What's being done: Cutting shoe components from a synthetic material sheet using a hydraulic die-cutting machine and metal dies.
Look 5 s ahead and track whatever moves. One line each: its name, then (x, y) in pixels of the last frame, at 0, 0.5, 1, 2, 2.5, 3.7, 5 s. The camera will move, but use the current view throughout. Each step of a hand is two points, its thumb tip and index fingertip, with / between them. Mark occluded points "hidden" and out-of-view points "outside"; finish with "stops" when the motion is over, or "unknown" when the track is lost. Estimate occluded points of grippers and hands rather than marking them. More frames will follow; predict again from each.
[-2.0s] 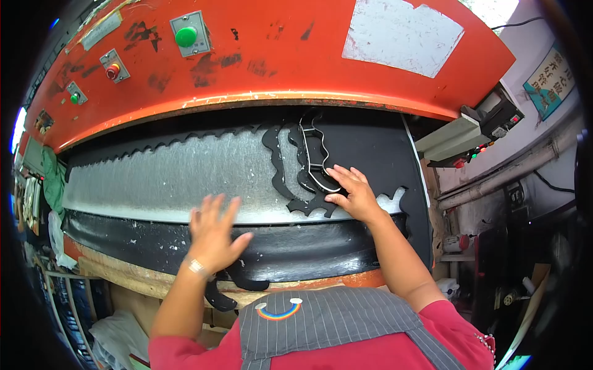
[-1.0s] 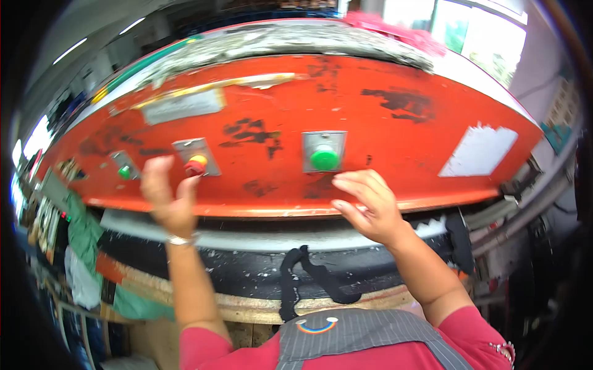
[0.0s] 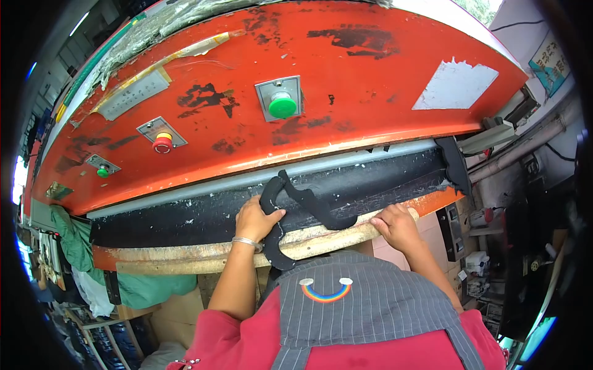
curved metal cutting die: hidden hidden (383, 155) (377, 172) (378, 168) (385, 180) (385, 180)
green and yellow hammer: hidden hidden hidden hidden hidden (70, 77) (111, 19)
stack of black curved cut pieces: (271, 222) (283, 217) (304, 246) (298, 277) stops
left hand: (280, 211)/(258, 198) (268, 193)/(266, 191) (293, 228)/(286, 220) (386, 205)/(384, 198) (387, 204)/(386, 200) (227, 194)/(218, 189) (78, 47)/(79, 64)
right hand: (373, 222)/(379, 219) (372, 219)/(378, 220) (372, 258)/(377, 254) (388, 205)/(391, 203) (393, 205)/(395, 202) (425, 209)/(426, 205) (359, 297)/(363, 289)

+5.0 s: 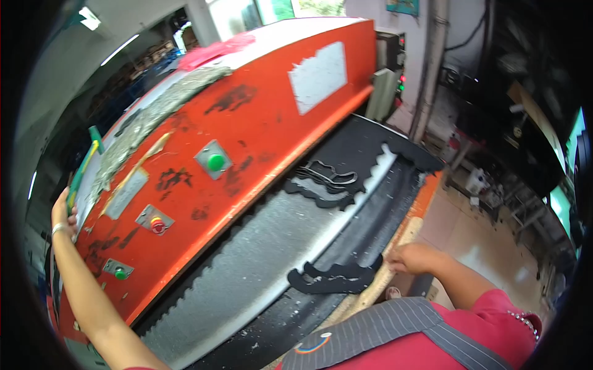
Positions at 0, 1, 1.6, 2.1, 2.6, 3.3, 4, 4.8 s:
green and yellow hammer: (83, 166) (429, 169) (403, 138) (376, 150) (365, 156) (280, 36) stops
small control knob: hidden hidden hidden hidden hidden (402, 52) (392, 62) (392, 61)
left hand: (66, 188)/(71, 204) (424, 228)/(416, 225) (405, 248)/(397, 243) (406, 251)/(401, 245) (400, 249)/(395, 246) (371, 236)/(365, 234) (348, 206)/(343, 203) (349, 208)/(342, 208)
right hand: (392, 269)/(390, 263) (433, 179)/(418, 158) (422, 158)/(417, 163) (394, 166)/(397, 172) (386, 166)/(389, 169) (352, 59)/(346, 61) (386, 67)/(388, 63) (386, 68)/(387, 63)

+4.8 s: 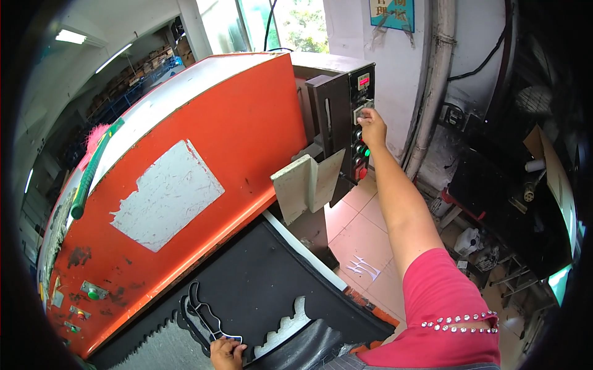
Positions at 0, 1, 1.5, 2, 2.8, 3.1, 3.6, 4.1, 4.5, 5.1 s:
curved metal cutting die: (208, 316) (199, 314) (212, 314) (190, 325) outside outside (242, 352) (235, 315) hidden hidden
small control knob: (363, 114) (337, 135) hidden hidden hidden hidden hidden hidden hidden hidden
left hand: (243, 347)/(237, 344) (233, 337)/(230, 337) (241, 343)/(229, 336) (227, 343)/(223, 332) outside outside outside outside outside outside
right hand: (358, 119)/(362, 111) (247, 340)/(236, 332) (243, 343)/(233, 329) (208, 333)/(208, 327) outside outside (268, 367)/(263, 358) (250, 340)/(237, 325) (217, 364)/(216, 359) outside

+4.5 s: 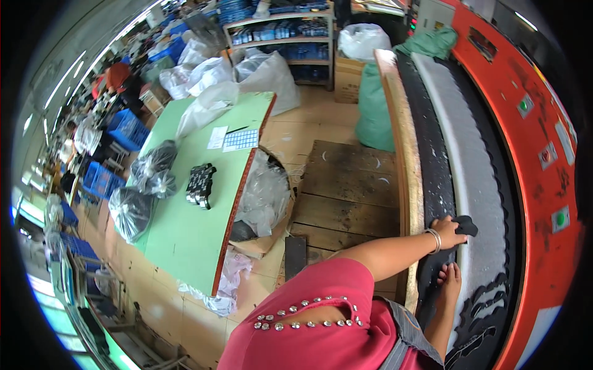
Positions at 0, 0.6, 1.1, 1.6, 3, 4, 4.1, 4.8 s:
curved metal cutting die: hidden hidden hidden hidden (490, 339) (497, 328) (498, 328) (514, 321)
stack of black curved cut pieces: (435, 264) (446, 215) (427, 175) (447, 221) (424, 189) (460, 173) stops
stack of black curved cut pieces: (438, 266) (449, 218) (431, 179) (448, 223) (422, 188) (459, 172) stops
stack of black curved cut pieces: (445, 250) (463, 221) (452, 188) (454, 231) (421, 185) (462, 173) stops
left hand: (465, 239)/(454, 228) (466, 197)/(460, 185) (439, 162)/(434, 149) (439, 195)/(446, 196) (474, 184)/(478, 166) (467, 324)/(478, 322) (466, 324)/(478, 323) (517, 211)/(525, 196)
right hand: (451, 265)/(451, 261) (475, 210)/(466, 209) (425, 193)/(447, 157) (446, 245)/(459, 236) (464, 342)/(477, 350) (459, 341)/(473, 340) (459, 341)/(474, 340) (499, 322)/(514, 322)

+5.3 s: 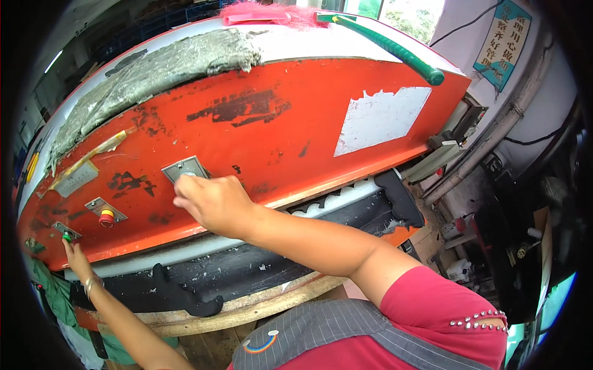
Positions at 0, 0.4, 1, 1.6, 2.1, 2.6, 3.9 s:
curved metal cutting die: (352, 206) (352, 206) (352, 206) (353, 225) (355, 229) (363, 228) (361, 304)
stack of black curved cut pieces: hidden hidden hidden hidden hidden (356, 226) (347, 311)
left hand: (74, 241)/(66, 236) (279, 291)/(278, 283) (302, 298)/(300, 300) (351, 274)/(353, 266) (354, 253)/(353, 252) (359, 255)/(350, 245) (363, 317)/(343, 298)
right hand: (181, 201)/(189, 192) (310, 297)/(313, 280) (323, 306)/(323, 292) (358, 248)/(359, 242) (359, 257)/(364, 256) (377, 244)/(378, 242) (358, 326)/(351, 310)

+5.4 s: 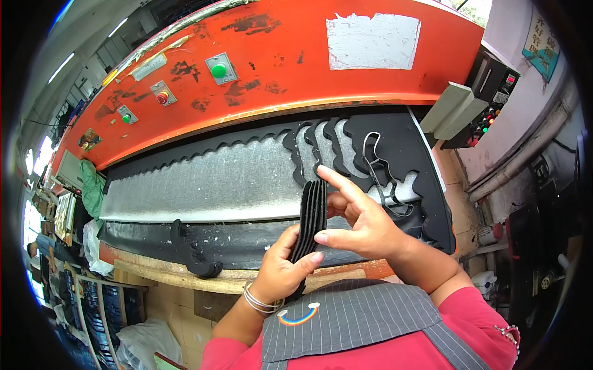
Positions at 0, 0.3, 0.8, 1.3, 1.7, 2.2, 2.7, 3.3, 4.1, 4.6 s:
curved metal cutting die: (383, 174) (383, 174) (383, 174) (383, 174) (378, 171) (371, 135) (367, 139) (367, 132) hidden hidden
stack of black curved cut pieces: (310, 227) (315, 225) (319, 220) (187, 251) (199, 252) (203, 239) stops
left hand: (323, 256)/(316, 228) (326, 257)/(317, 227) (334, 253)/(314, 221) (168, 234)/(175, 233) (194, 239)/(168, 236) (322, 176)/(313, 158) (358, 168)/(360, 153) (323, 138)/(320, 116) (132, 143)/(126, 135) (301, 209)/(304, 206)
right hand: (320, 240)/(321, 170) (322, 242)/(319, 173) (315, 236)/(318, 176) (403, 203)/(412, 168) (385, 220)/(396, 194) (374, 163)/(383, 149) (374, 176)/(379, 154) (382, 157)/(393, 127) (226, 114)/(232, 105) (308, 227)/(313, 207)

